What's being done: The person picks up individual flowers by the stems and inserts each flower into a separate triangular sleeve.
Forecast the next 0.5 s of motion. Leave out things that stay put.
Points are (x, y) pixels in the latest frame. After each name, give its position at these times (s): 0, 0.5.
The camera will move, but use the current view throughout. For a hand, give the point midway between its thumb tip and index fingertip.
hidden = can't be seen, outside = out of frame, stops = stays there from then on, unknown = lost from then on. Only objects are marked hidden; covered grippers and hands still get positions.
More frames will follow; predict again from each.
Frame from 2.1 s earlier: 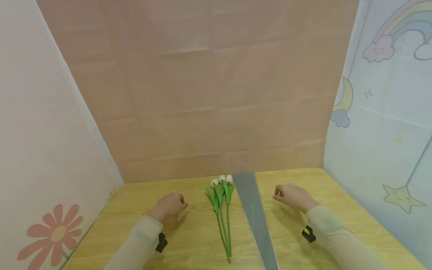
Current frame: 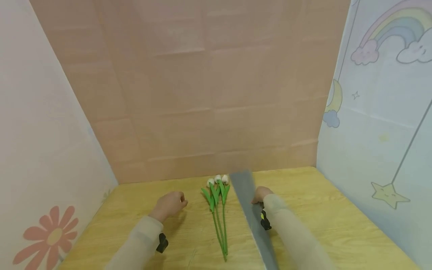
translucent gray triangular sleeve: (252, 211) (263, 206)
left hand: (187, 206) (204, 204)
right hand: (259, 206) (255, 187)

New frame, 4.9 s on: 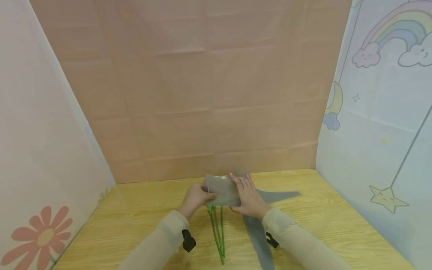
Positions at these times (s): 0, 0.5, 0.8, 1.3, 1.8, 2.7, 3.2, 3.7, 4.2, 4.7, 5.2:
left hand: (219, 196) (224, 192) (221, 188) (219, 192) (218, 187) (216, 193) (218, 193) (216, 193) (215, 193) (213, 192) (201, 182)

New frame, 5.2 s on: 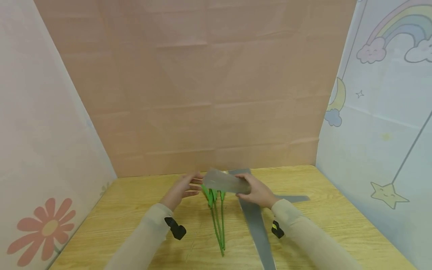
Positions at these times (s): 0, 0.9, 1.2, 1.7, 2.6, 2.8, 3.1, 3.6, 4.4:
white tulip with green stem: (215, 203) (215, 203) (215, 200) (213, 197) (188, 150) (199, 159) (208, 166) (213, 169) (210, 171)
left hand: (203, 177) (212, 201) (215, 206) (217, 198) (190, 151) (202, 159) (213, 167) (217, 171) (215, 173)

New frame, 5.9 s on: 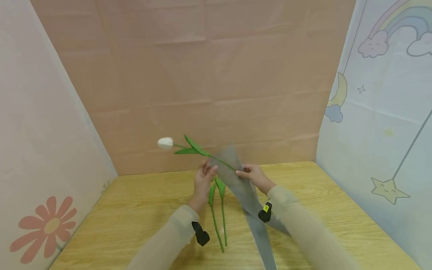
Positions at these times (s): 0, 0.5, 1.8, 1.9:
translucent gray triangular sleeve: (246, 192) (235, 199) (230, 211) hidden
white tulip with green stem: (209, 156) (211, 149) (219, 155) hidden
left hand: (215, 163) (222, 158) (227, 165) unknown
right hand: (239, 175) (232, 173) (229, 180) unknown

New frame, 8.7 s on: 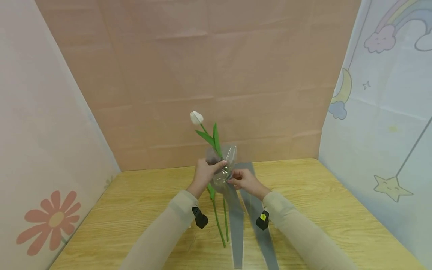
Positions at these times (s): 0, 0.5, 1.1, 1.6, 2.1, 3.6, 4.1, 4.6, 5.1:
left hand: (225, 166) (215, 148) (211, 145) (224, 146) (228, 149) (212, 152) (209, 151) (221, 157) (222, 161)

